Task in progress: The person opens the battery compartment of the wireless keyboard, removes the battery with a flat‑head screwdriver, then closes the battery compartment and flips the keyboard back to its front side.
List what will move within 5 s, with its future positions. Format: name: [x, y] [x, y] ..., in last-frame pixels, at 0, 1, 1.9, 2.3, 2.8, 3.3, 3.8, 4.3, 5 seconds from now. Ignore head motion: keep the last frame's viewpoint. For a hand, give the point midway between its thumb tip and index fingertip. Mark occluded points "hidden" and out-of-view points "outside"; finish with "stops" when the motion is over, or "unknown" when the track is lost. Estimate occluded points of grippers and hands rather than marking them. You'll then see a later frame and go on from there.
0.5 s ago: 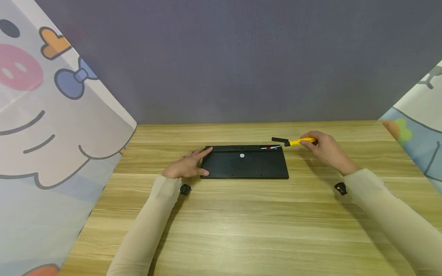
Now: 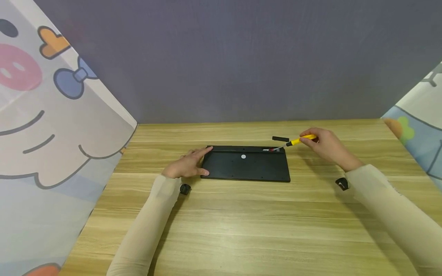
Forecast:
right hand: [304, 139] [293, 138] [291, 135] [302, 129] [313, 139] [312, 147] [300, 140] [299, 138] [301, 147]

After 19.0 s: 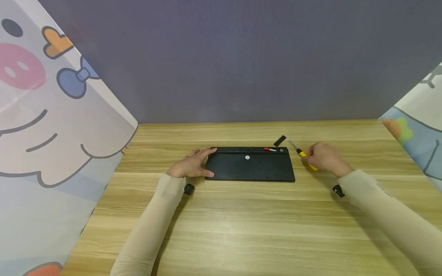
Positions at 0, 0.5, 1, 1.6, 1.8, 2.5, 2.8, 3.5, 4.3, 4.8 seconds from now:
red and silver battery: [270, 149] [270, 149] hidden hidden hidden [271, 148] [271, 148] [270, 144] [268, 139] [263, 142]
right hand: [310, 161] [300, 153] [264, 148] [270, 148] [274, 146] [275, 150] [276, 149] [275, 145] [274, 140] [270, 142]

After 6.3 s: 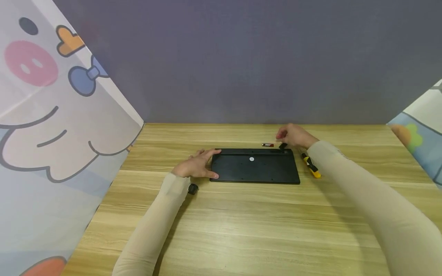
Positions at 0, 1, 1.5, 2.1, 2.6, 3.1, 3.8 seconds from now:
black battery cover: [283, 145] [285, 144] [284, 141] [282, 152] stops
right hand: [281, 141] [291, 144] [288, 140] [281, 153] [282, 153] [282, 153] [280, 159]

